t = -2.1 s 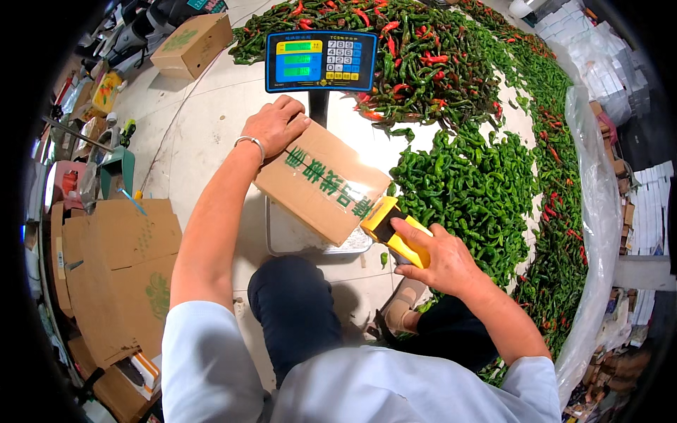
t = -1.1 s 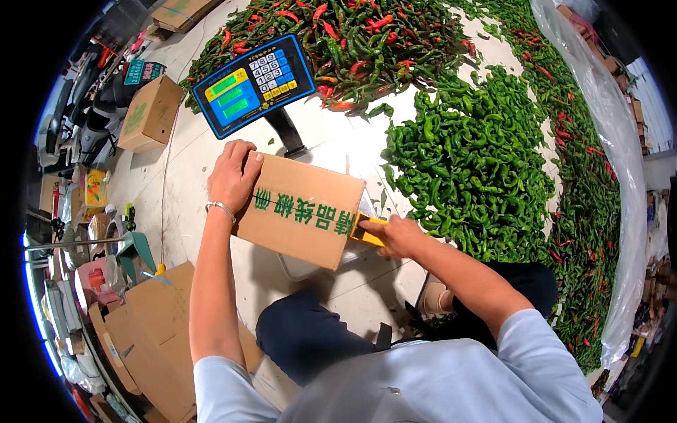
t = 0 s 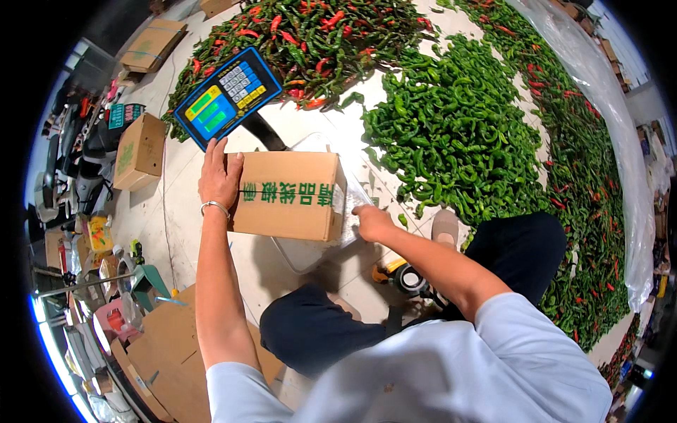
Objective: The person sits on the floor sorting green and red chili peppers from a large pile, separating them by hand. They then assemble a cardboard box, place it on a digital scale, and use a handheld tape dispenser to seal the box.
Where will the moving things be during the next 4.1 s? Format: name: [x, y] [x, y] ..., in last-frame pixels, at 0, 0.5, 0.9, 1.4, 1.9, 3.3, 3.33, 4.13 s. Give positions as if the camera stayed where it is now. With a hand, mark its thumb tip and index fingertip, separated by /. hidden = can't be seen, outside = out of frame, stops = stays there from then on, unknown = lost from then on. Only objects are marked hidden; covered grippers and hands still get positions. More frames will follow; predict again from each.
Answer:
cardboard box with green lettering: [284, 195] [269, 195] [274, 203] [283, 179] [415, 210] stops
small wooden folding stool: [430, 295] [430, 295] [430, 295] [430, 295] [430, 295] [403, 312] [406, 312] [400, 319]
left hand: [230, 152]/[218, 139] [250, 180]/[221, 155] [215, 200]/[230, 193] [202, 190]/[231, 173] [227, 213]/[219, 190] [352, 290]/[376, 259] [352, 288]/[376, 257] [336, 285]/[348, 247]
right hand: [356, 216]/[351, 207] [313, 189]/[343, 151] [343, 172]/[330, 172] [366, 124]/[341, 102] [414, 234]/[405, 184] [433, 335]/[427, 325] [435, 339]/[428, 328] [440, 333]/[439, 313]

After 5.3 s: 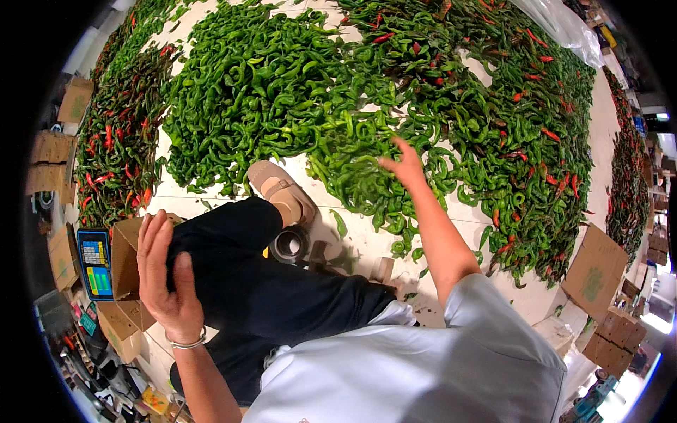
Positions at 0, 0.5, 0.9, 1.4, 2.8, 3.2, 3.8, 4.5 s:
left hand: [173, 254]/[166, 223] [169, 256]/[168, 230] [172, 255]/[173, 232] [188, 246]/[190, 223] [178, 258]/[178, 239] [182, 258]/[182, 238] [201, 260]/[202, 238] [326, 139]/[339, 128]
right hand: [380, 161]/[395, 139] [382, 176]/[385, 165] [363, 195]/[365, 186] [418, 165]/[409, 163] [404, 172]/[405, 178] [305, 114]/[296, 111] [301, 176]/[305, 178] [434, 222]/[431, 217]

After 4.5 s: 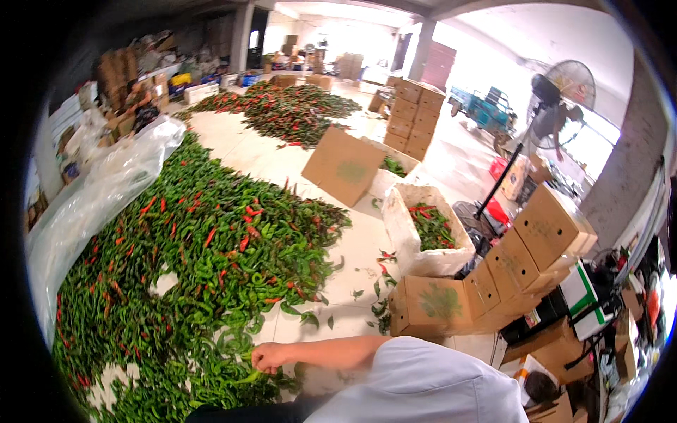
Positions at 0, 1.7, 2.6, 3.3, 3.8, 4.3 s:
green chili pepper: [250, 376] [288, 274] [230, 391] [242, 394] [196, 398] outside
left hand: outside outside [245, 381]/[249, 380] [223, 388]/[233, 384] [189, 395]/[194, 389] outside
right hand: [257, 368]/[256, 368] [312, 291]/[306, 283] [262, 392]/[258, 384] [265, 392]/[264, 384] [279, 363]/[281, 357] [400, 221]/[397, 225]

